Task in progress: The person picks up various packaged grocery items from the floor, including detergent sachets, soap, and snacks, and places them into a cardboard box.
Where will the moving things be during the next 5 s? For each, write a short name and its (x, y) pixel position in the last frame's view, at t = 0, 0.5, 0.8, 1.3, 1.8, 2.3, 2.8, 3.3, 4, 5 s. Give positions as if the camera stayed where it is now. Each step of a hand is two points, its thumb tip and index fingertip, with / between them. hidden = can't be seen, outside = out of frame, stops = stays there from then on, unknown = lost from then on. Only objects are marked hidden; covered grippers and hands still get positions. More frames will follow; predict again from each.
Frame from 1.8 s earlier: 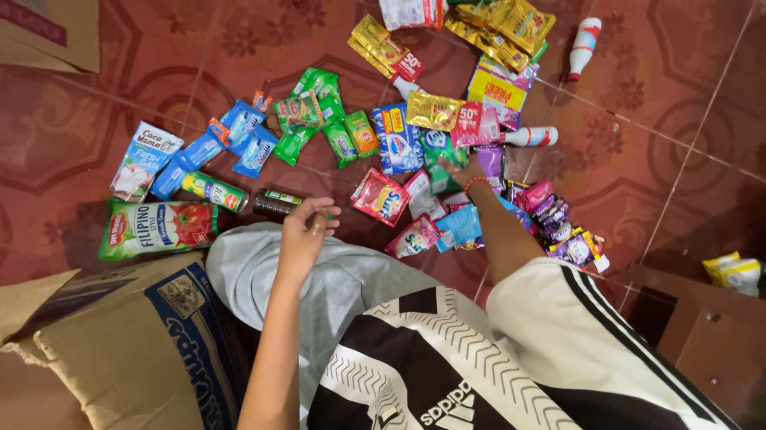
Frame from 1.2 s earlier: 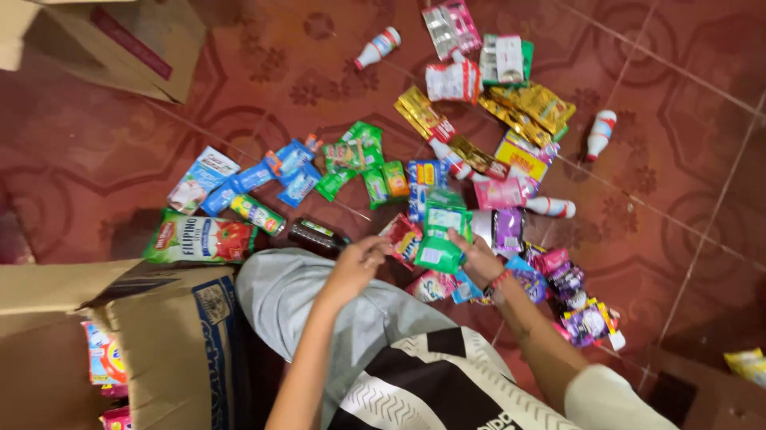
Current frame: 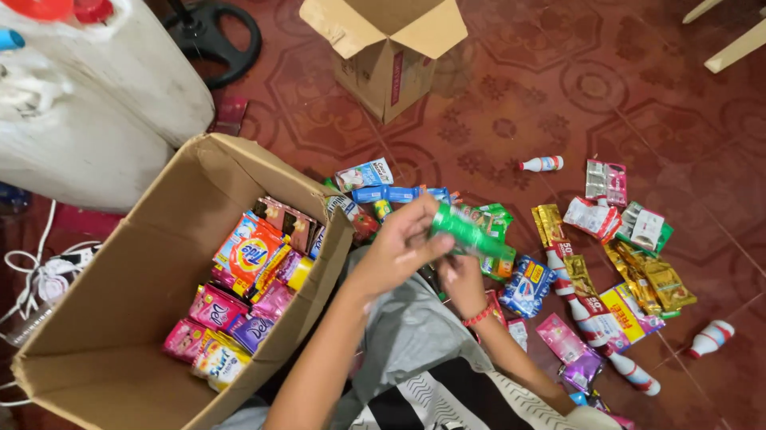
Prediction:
green Joy dishwashing sachet strip: (469, 232) (438, 218) (446, 203) (468, 200) (444, 188) (417, 204) (435, 231) (390, 214) (312, 238) (197, 318)
left hand: (443, 237)/(440, 225) (360, 286)/(386, 285) (407, 238)/(400, 200) (427, 261)/(417, 253) (418, 181)/(423, 148) (414, 205)/(394, 155) (432, 224)/(416, 186) (373, 194)/(359, 173) (293, 231)/(264, 210) (81, 333)/(100, 344)
right hand: (437, 257)/(440, 248) (482, 179)/(474, 166) (495, 161)/(477, 143) (523, 141)/(520, 117) (444, 248)/(446, 242) (458, 230)/(449, 217) (480, 204)/(454, 194) (428, 294)/(417, 253) (345, 203)/(335, 173) (181, 331)/(174, 326)

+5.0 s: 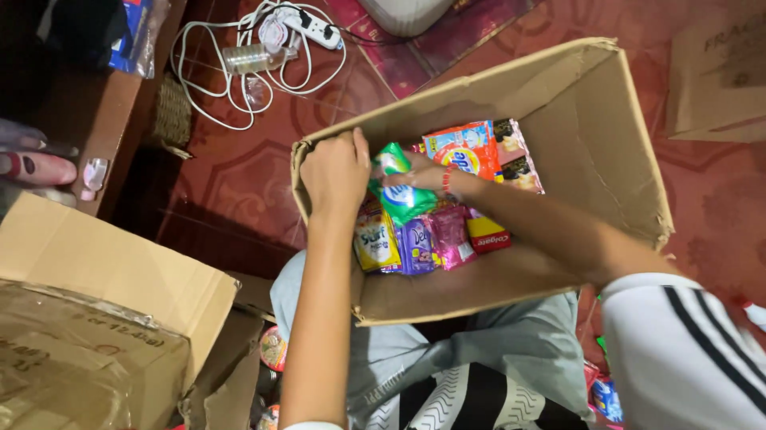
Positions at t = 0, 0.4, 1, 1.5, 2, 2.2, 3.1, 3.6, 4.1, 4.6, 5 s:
green Joy dishwashing sachet strip: (401, 185) (375, 211) (376, 219) (360, 221) (370, 189) (365, 230) stops
red Surf sachet strip: (560, 406) (560, 406) (560, 406) (560, 406) (560, 406) (560, 406) (560, 406) (560, 406) (568, 401) outside outside
left hand: (359, 132)/(352, 149) (356, 128)/(351, 147) (357, 130)/(352, 147) (353, 135)/(348, 151) (369, 143)/(361, 158) (376, 150)/(368, 156) outside outside outside (613, 405)/(607, 386) outside/(673, 417)
right hand: (383, 185)/(376, 170) (352, 185)/(354, 160) (360, 201)/(357, 191) (356, 198)/(372, 162) (359, 226)/(363, 202) (384, 221)/(380, 184) outside outside (554, 399)/(584, 418) outside/(617, 429) outside

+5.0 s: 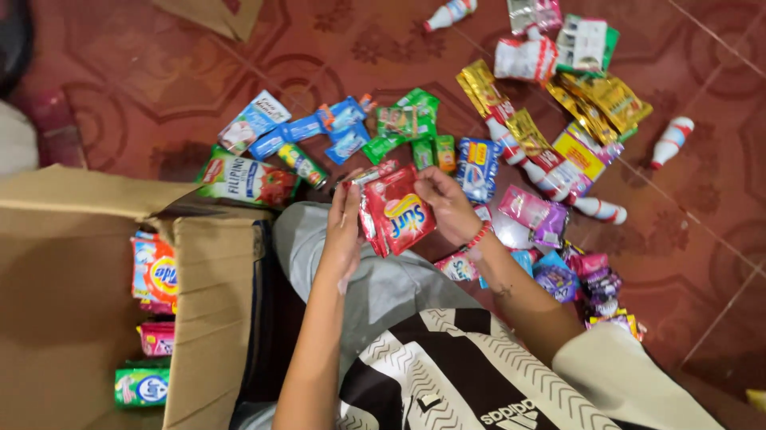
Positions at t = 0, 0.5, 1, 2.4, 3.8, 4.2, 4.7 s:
red Surf sachet strip: (395, 210) (375, 187) (442, 181) (371, 179) (383, 177) (336, 153) (317, 167)
left hand: (352, 189)/(359, 174) (328, 189)/(315, 164) (365, 218)/(344, 171) (284, 177)/(305, 158) (329, 174)/(344, 151) (285, 166)/(263, 142) (266, 182)/(205, 178)
right hand: (415, 185)/(415, 181) (450, 177)/(443, 161) (500, 156)/(485, 153) (443, 216)/(424, 200) (388, 237)/(376, 217) (403, 216)/(402, 199) (417, 214)/(395, 178)

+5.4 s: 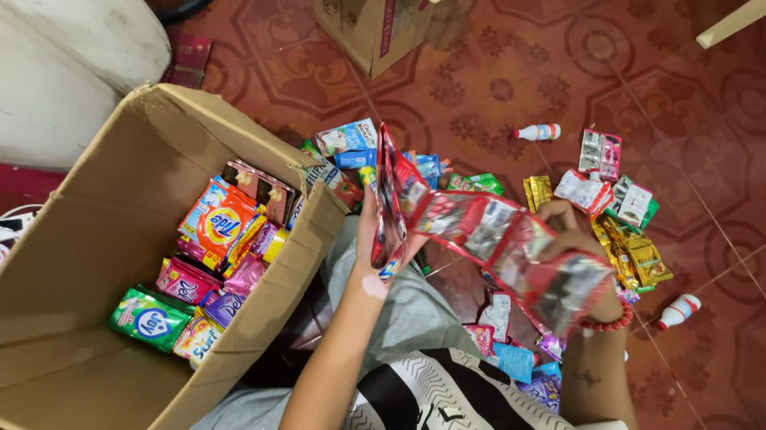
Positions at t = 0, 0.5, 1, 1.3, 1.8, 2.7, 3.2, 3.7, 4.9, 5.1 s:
red Surf sachet strip: (479, 229) (505, 206) (447, 214) (453, 218) (489, 231) (568, 179) (498, 253) (490, 239) (90, 353) outside
left hand: (367, 183)/(410, 170) (390, 227)/(414, 230) (416, 190)/(436, 201) (408, 170)/(427, 177) (445, 208)/(448, 232) (465, 241)/(467, 225) (476, 230)/(467, 207) (520, 313)/(540, 298) (274, 276)/(257, 244) (178, 268)/(164, 242)
right hand: (552, 285)/(545, 262) (675, 246)/(637, 263) (462, 258)/(483, 236) (478, 275)/(478, 259) (500, 237)/(508, 227) (531, 173)/(593, 113) (486, 226)/(469, 219) (465, 255)/(437, 239) (295, 258)/(299, 201) (231, 241)/(223, 219)

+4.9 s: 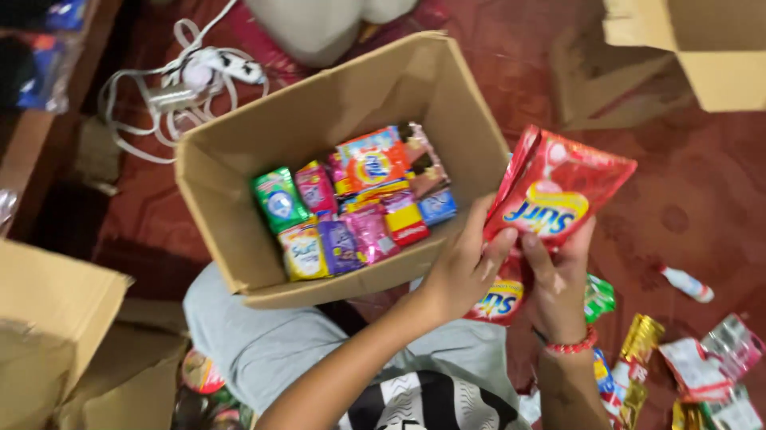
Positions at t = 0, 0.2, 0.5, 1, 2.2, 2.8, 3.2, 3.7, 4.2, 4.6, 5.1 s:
red Surf sachet strip: (548, 209) (434, 167) (341, 127) (378, 106) (374, 115) (436, 182) (448, 182) (460, 188) stops
left hand: (511, 233)/(504, 196) (439, 168)/(428, 138) (374, 124)/(377, 114) (382, 161)/(368, 115) (369, 132)/(361, 126) (429, 188)/(418, 178) (423, 203)/(421, 184) (416, 213)/(420, 174) (535, 206)/(563, 188) (579, 347)/(598, 349) (571, 361)/(582, 362)
right hand: (530, 231)/(562, 190) (491, 179)/(480, 155) (425, 128)/(409, 121) (402, 144)/(408, 126) (415, 163)/(413, 134) (482, 147)/(474, 136) (481, 150)/(475, 139) (478, 154)/(470, 144) (571, 260)/(575, 249) (504, 428)/(506, 423) outside

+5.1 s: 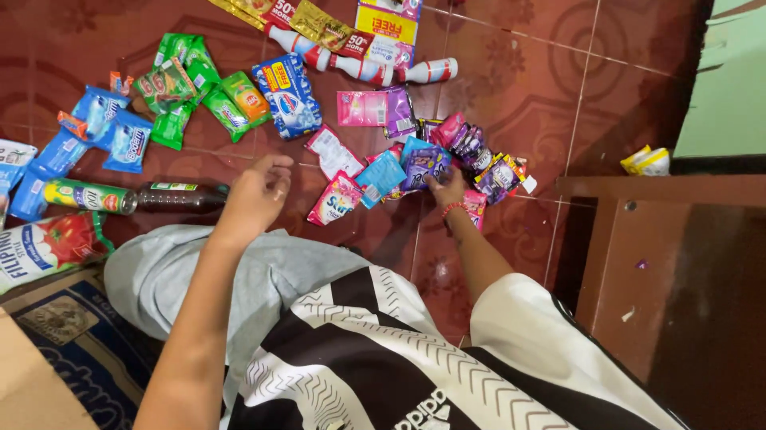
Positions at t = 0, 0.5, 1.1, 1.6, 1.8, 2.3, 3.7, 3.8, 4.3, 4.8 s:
purple Del sachet strip: (425, 166) (401, 163) (301, 183) (242, 200) (250, 234) (163, 263) (248, 176) (256, 166) (82, 309) (23, 422)
left hand: (286, 183)/(289, 165) (281, 184)/(286, 167) (271, 191)/(273, 173) (199, 198)/(248, 181) (191, 181)/(212, 157) (113, 230)/(82, 167) (253, 294)/(243, 259) (258, 278)/(242, 266) outside outside
right hand: (424, 177)/(445, 165) (396, 172)/(417, 149) (307, 152)/(308, 148) (276, 150)/(251, 136) (291, 210)/(279, 205) (225, 215)/(223, 192) outside outside (211, 237)/(176, 207) (162, 292)/(138, 268)

